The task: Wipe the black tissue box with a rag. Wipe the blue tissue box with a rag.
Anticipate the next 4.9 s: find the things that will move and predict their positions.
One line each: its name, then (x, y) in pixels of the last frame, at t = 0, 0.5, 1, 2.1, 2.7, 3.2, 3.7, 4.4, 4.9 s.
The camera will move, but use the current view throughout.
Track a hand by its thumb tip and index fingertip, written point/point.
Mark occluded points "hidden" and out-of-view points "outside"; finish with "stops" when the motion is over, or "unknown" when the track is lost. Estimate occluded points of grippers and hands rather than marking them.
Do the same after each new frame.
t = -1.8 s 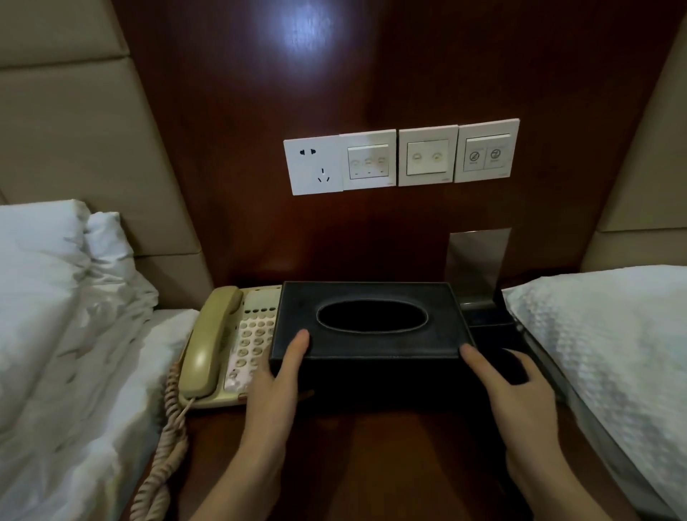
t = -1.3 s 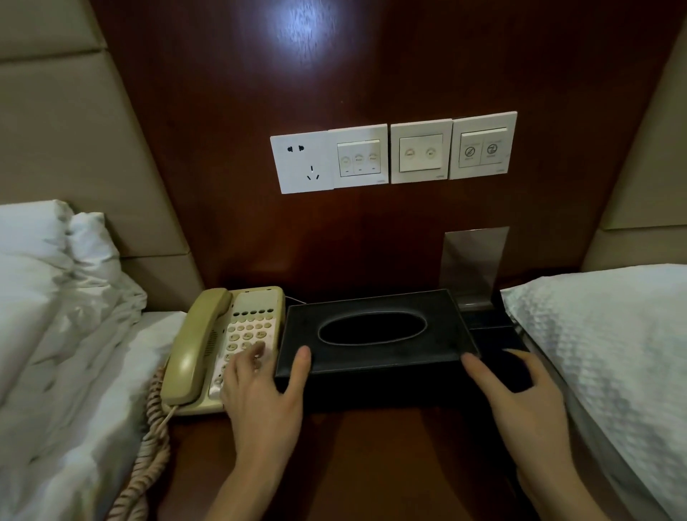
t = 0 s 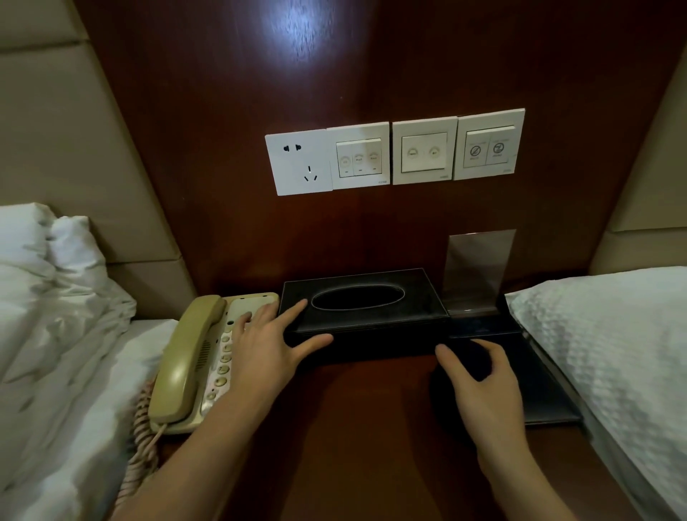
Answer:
dark rag: (464, 371) (473, 384) outside hidden hidden hidden outside outside outside
left hand: (334, 333)/(303, 301) (306, 341)/(301, 306) (477, 465)/(487, 451) unknown
right hand: (439, 342)/(460, 337) (448, 353)/(468, 349) (538, 477)/(539, 424) unknown

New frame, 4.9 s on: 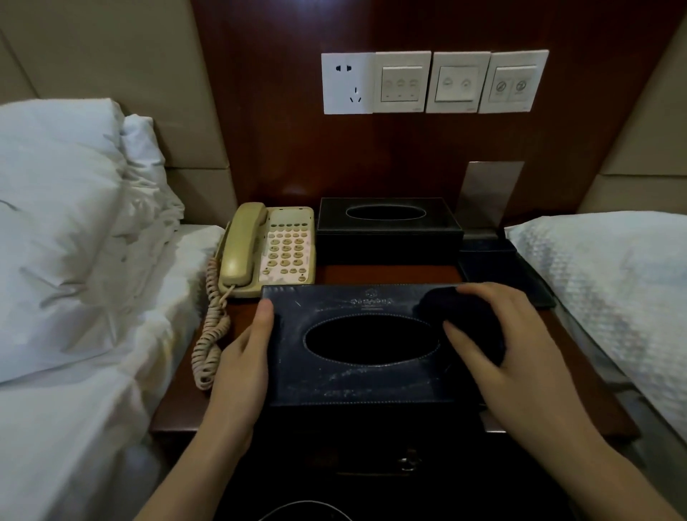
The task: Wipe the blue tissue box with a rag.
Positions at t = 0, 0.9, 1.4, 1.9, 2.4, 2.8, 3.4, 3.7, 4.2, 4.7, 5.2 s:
dark rag: (464, 322) (426, 310) (399, 308) (368, 321) (392, 312) (395, 309) (412, 298) (426, 302) (417, 288) (382, 293) (378, 295)
left hand: (275, 300)/(291, 320) (274, 309)/(293, 313) (270, 311)/(289, 311) (269, 313)/(287, 309) (270, 316)/(289, 314) (272, 318)/(289, 312) (275, 311)/(296, 312) (276, 316)/(294, 308) (278, 318)/(297, 311) stops
right hand: (451, 327)/(453, 290) (408, 316)/(415, 294) (377, 313)/(383, 288) (346, 342)/(349, 306) (365, 319)/(370, 303) (369, 314)/(374, 300) (380, 297)/(393, 285) (400, 299)/(407, 283) (385, 295)/(391, 285) (354, 302)/(358, 289) (352, 306)/(356, 291)

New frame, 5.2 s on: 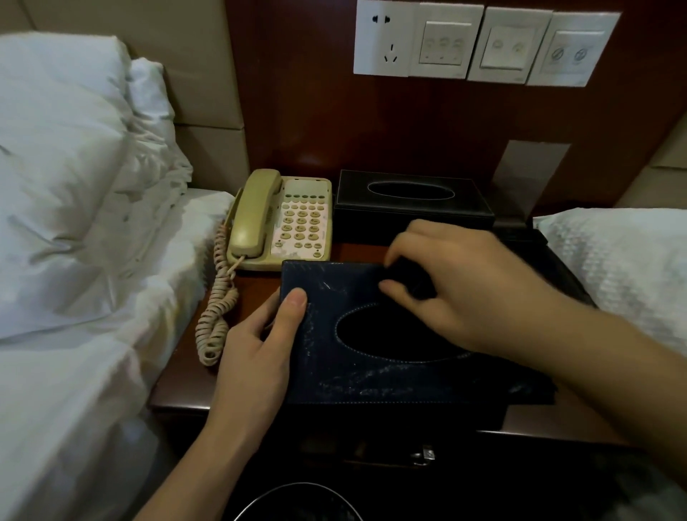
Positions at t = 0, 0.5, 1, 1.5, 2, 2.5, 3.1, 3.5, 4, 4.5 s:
dark rag: (411, 277) (461, 276) (362, 284) (337, 282) (325, 282) (329, 266) (329, 316) (346, 313) (332, 360) (358, 382)
left hand: (300, 296)/(319, 291) (299, 295)/(320, 290) (281, 284)/(300, 278) (284, 290)/(300, 273) (282, 290)/(301, 270) (282, 293)/(299, 271) (281, 295)/(303, 273) (285, 294)/(306, 274) (289, 288)/(309, 276) (338, 302)/(328, 278)
right hand: (382, 288)/(385, 271) (424, 278)/(427, 265) (350, 283)/(343, 251) (322, 279)/(320, 249) (303, 280)/(303, 251) (311, 265)/(315, 234) (304, 314)/(300, 275) (311, 330)/(322, 298) (297, 373)/(307, 343) (322, 380)/(338, 356)

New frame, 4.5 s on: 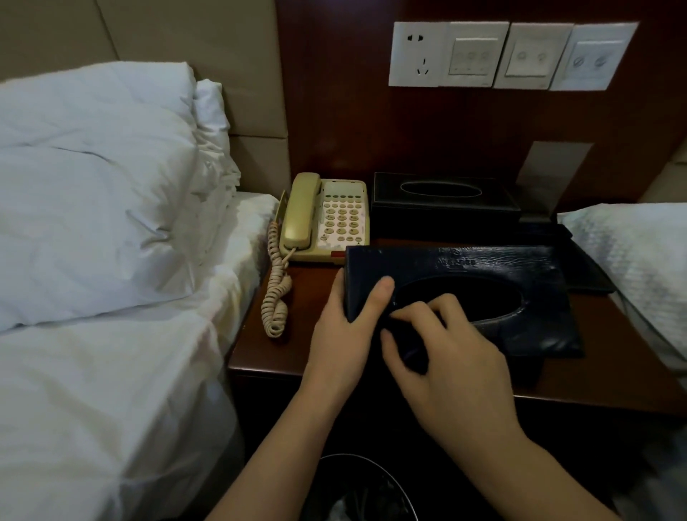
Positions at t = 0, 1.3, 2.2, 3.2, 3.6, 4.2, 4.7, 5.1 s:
blue tissue box: (458, 304) (468, 306) (469, 305) (475, 304) (467, 302) (468, 304) (470, 306) (461, 289)
dark rag: (411, 344) (434, 359) (587, 339) (554, 342) (576, 331) (589, 282) (575, 283) outside
left hand: (392, 278)/(377, 262) (411, 299)/(383, 272) (415, 300)/(385, 274) (424, 299)/(413, 240) (512, 318)/(469, 330) (518, 322)/(475, 336) (521, 318)/(479, 337) (514, 283)/(482, 313)
right hand: (381, 341)/(392, 323) (404, 355)/(410, 338) (556, 327)/(570, 323) (522, 336)/(530, 330) (545, 322)/(555, 318) (569, 267)/(578, 261) (552, 274)/(558, 261) outside

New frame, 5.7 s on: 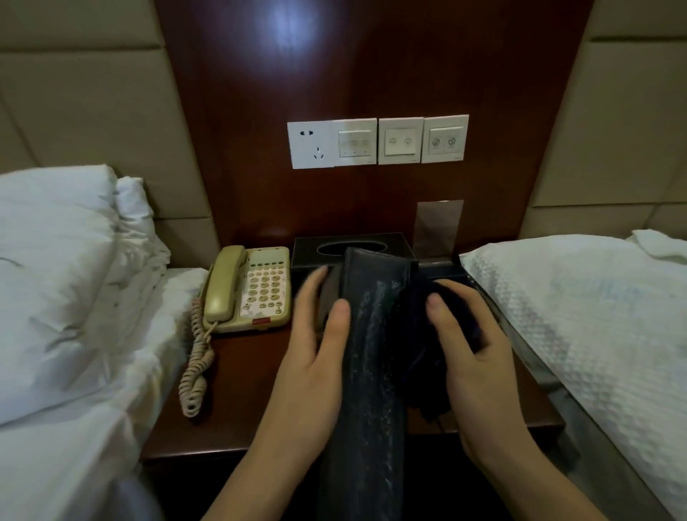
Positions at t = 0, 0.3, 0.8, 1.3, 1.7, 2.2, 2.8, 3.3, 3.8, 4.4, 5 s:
blue tissue box: (367, 381) (343, 393) (320, 395) (326, 413) (327, 415) (331, 420) (322, 425) (326, 418) (323, 428) (316, 382) (322, 379)
dark rag: (433, 338) (420, 336) (355, 316) (350, 334) (317, 322) (345, 300) (309, 366) (348, 379) (332, 364) (319, 364) (323, 318)
left hand: (343, 297)/(328, 255) (318, 328)/(321, 291) (300, 341)/(297, 301) (292, 347)/(303, 307) (287, 348)/(305, 311) (276, 346)/(300, 308) (267, 349)/(309, 326) (281, 342)/(301, 307) (279, 374)/(295, 349) (282, 346)/(283, 302) (262, 339)/(294, 302)
right hand: (436, 302)/(425, 287) (414, 306)/(415, 285) (331, 306)/(332, 289) (322, 335)/(318, 313) (289, 322)/(289, 298) (314, 302)/(316, 278) (279, 388)/(270, 359) (318, 388)/(313, 366) (305, 373)/(303, 349) (286, 374)/(285, 348) (293, 326)/(290, 302)

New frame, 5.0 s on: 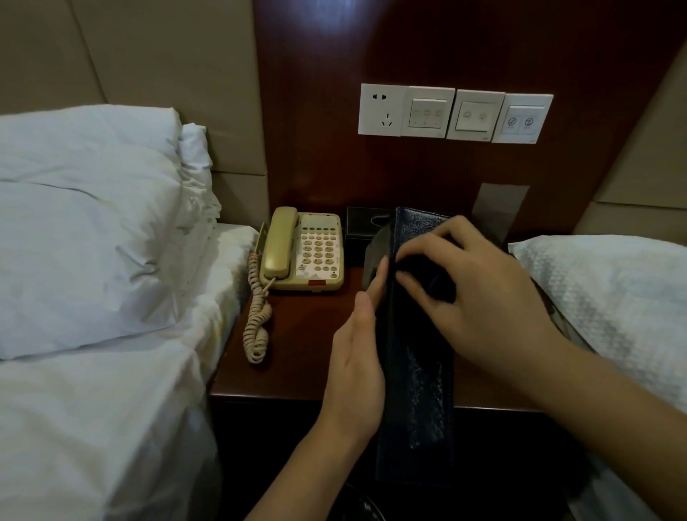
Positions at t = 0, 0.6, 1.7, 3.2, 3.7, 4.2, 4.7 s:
blue tissue box: (416, 338) (408, 343) (409, 338) (405, 320) (386, 319) (382, 314) (389, 317)
dark rag: (429, 278) (418, 335) (431, 322) (428, 362) (406, 351) (409, 350) (406, 414)
left hand: (364, 291)/(385, 262) (355, 293)/(373, 263) (362, 292)/(380, 262) (366, 283)/(373, 255) (346, 326)/(360, 292) (357, 309)/(358, 280) (352, 317)/(359, 282)
right hand: (397, 282)/(393, 258) (390, 345)/(379, 318) (400, 330)/(393, 305) (396, 371)/(389, 344) (376, 358)/(367, 327) (373, 362)/(364, 330) (370, 427)/(362, 390)

